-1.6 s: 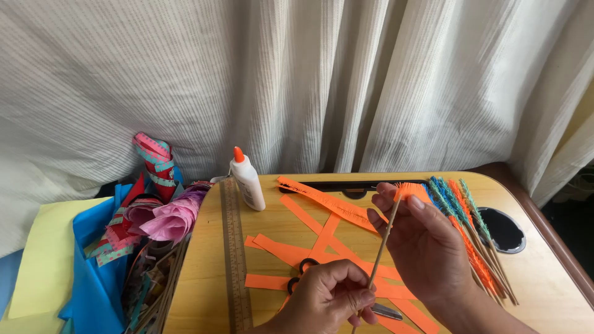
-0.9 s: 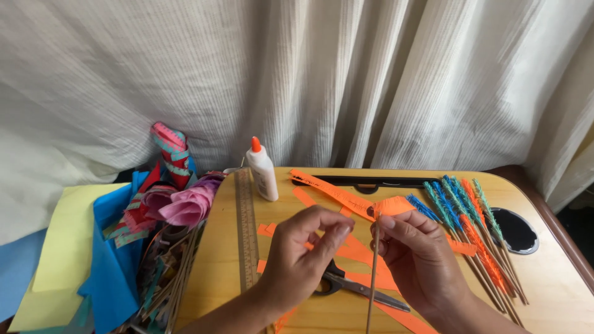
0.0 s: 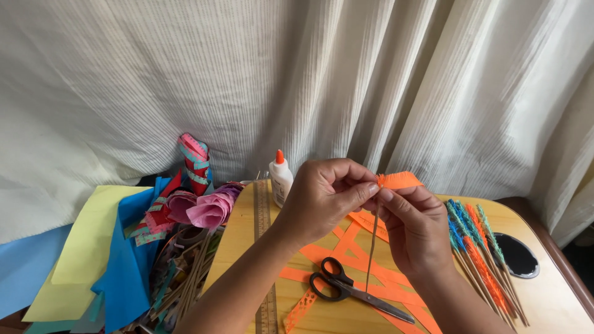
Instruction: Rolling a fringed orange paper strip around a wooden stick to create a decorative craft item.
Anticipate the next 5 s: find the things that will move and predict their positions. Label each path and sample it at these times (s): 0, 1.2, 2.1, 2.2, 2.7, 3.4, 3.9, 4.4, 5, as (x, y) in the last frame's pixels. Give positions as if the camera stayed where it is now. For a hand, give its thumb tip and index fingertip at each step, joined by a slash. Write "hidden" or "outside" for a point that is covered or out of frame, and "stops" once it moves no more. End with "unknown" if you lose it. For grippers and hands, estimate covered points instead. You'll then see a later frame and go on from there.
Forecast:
thin wooden stick: (373, 239) (376, 239) (393, 232) (393, 233) (397, 229) (403, 226) stops
fringed orange paper strip: (402, 180) (411, 176) (436, 163) (436, 164) (442, 164) (450, 167) (450, 165) (456, 164) (462, 171)
left hand: (377, 186)/(380, 186) (384, 208)/(384, 203) (388, 262)/(379, 268) (390, 263)/(379, 267) (396, 254)/(383, 261) (399, 254)/(397, 264) (403, 255)/(393, 264) (404, 249)/(389, 258) (405, 248)/(385, 255)
right hand: (386, 196)/(385, 192) (398, 187)/(395, 185) (425, 173)/(422, 174) (425, 172)/(420, 171) (425, 171)/(425, 181) (431, 172)/(434, 187) (429, 170)/(431, 183) (442, 170)/(437, 182) (440, 168)/(426, 168)

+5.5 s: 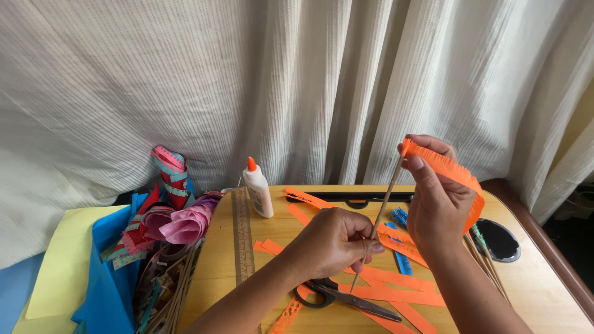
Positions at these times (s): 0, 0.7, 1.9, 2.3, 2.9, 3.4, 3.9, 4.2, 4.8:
thin wooden stick: (379, 219) (392, 221) (389, 221) (371, 243) (343, 255) (341, 258) (338, 258) (337, 258) (332, 258)
fringed orange paper strip: (451, 169) (446, 158) (448, 164) (417, 177) (401, 199) (395, 200) (398, 200) (398, 202) (395, 204)
left hand: (384, 247)/(367, 256) (387, 251)/(383, 262) (384, 248)/(372, 259) (374, 271)/(368, 276) (354, 291)/(348, 300) (349, 289)/(342, 302) (340, 286)/(334, 298) (344, 287)/(325, 300) (339, 285)/(322, 296)
right hand: (413, 159)/(407, 162) (420, 156)/(417, 144) (416, 158)/(416, 156) (383, 175)/(380, 176) (346, 198)/(343, 189) (347, 200)/(348, 202) stops

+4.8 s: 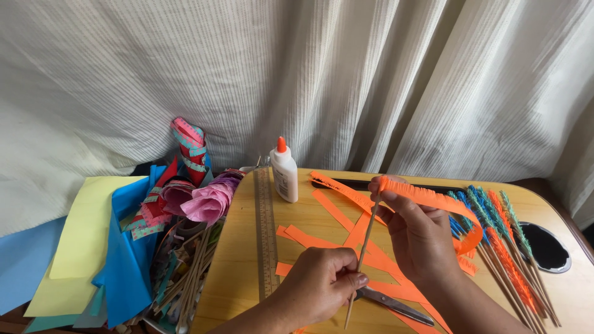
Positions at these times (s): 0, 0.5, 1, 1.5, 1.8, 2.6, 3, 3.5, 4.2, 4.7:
thin wooden stick: (363, 252) (369, 248) (366, 246) (366, 245) (365, 247) (372, 251) (371, 249) (371, 249) (377, 263) (368, 273)
fringed orange paper strip: (440, 201) (446, 193) (444, 191) (442, 194) (435, 194) (424, 181) (429, 184) (430, 193) (410, 197) (392, 211)
left hand: (366, 279)/(348, 289) (367, 272)/(358, 287) (364, 269)/(352, 285) (365, 272)/(353, 284) (365, 274)/(351, 283) (374, 279)/(363, 292) (370, 276)/(361, 290) (372, 281)/(355, 288) (324, 232)/(337, 221) (317, 234)/(339, 195)
right hand: (387, 193)/(384, 196) (393, 191)/(387, 186) (394, 189)/(385, 178) (393, 188)/(383, 183) (392, 190)/(381, 184) (396, 187)/(391, 186) (408, 180)/(389, 175) (396, 190)/(392, 196) (374, 208)/(374, 207) (353, 226)/(352, 220)

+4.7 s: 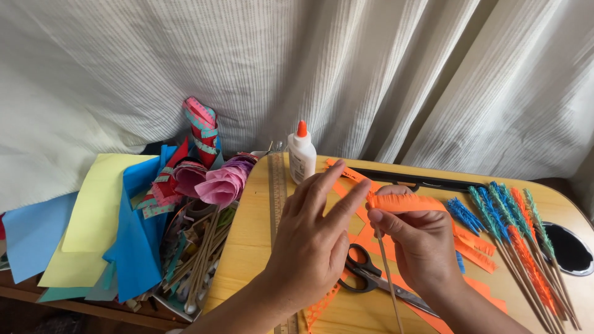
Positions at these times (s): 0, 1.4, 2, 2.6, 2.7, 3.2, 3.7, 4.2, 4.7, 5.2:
thin wooden stick: (386, 264) (399, 256) (395, 252) (388, 250) (387, 250) (391, 250) (388, 249) (398, 249) (392, 246) (390, 245)
fringed orange paper strip: (415, 203) (464, 207) (466, 198) (464, 200) (464, 200) (463, 199) (460, 198) (467, 192) (467, 196) (469, 197)
left hand: (336, 223)/(363, 184) (403, 301)/(397, 311) (398, 284)/(381, 295) (390, 276)/(371, 287) (390, 275)/(371, 288) (398, 282)/(371, 290) (393, 275)/(384, 291) (398, 280)/(403, 297) (392, 269)/(389, 283) (391, 267)/(383, 279)
right hand: (372, 217)/(372, 211) (430, 204)/(408, 186) (415, 195)/(417, 199) (415, 191)/(414, 190) (415, 191)/(415, 193) (412, 188)/(412, 182) (420, 183)/(399, 184) (418, 182)/(406, 167) (419, 179)/(402, 172) (421, 180)/(401, 172)

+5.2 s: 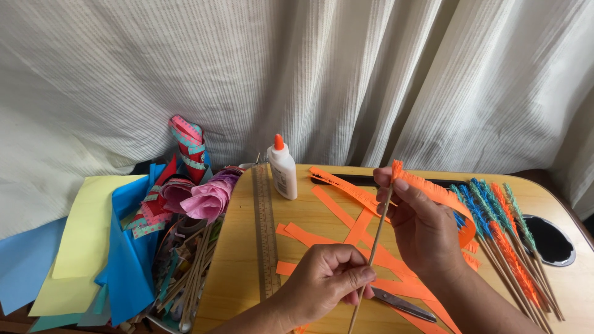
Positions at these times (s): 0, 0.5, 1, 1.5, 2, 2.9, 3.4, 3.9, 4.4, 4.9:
fringed orange paper strip: (445, 197) (447, 193) (445, 191) (445, 191) (432, 184) (443, 189) (423, 179) (421, 180) (429, 184) (426, 182)
left hand: (375, 271)/(368, 283) (365, 262)/(374, 278) (369, 265)/(378, 277) (371, 263)/(368, 273) (370, 266)/(381, 280) (371, 262)/(366, 274) (368, 262)/(375, 277) (366, 258)/(372, 272) (367, 260)/(372, 275) (365, 260)/(380, 274)
right hand: (399, 182)/(380, 176) (397, 184)/(392, 174) (398, 186)/(390, 176) (398, 183)/(395, 186) (394, 188)/(391, 199) (398, 185)/(396, 165) (395, 184)/(382, 190) (394, 192)/(415, 217) (406, 182)/(388, 186) (391, 186)/(399, 176)

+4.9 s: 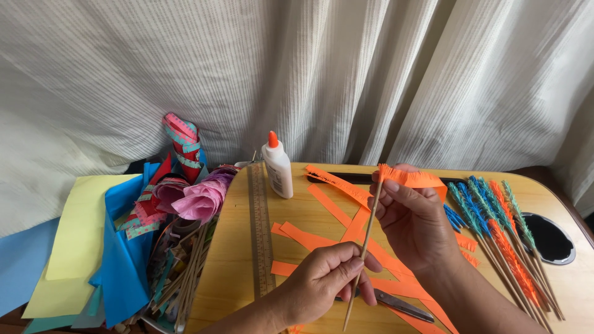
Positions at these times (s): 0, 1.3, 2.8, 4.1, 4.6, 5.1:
fringed orange paper strip: (423, 180) (428, 182) (445, 196) (450, 204) stops
left hand: (362, 260)/(377, 274) (361, 253)/(362, 264) (359, 254)/(366, 268) (357, 254)/(356, 266) stops
right hand: (387, 184)/(395, 174) (386, 184)/(395, 167) (385, 186)/(393, 159) (382, 189)/(399, 154) (381, 189)/(396, 152) (383, 188)/(401, 148)

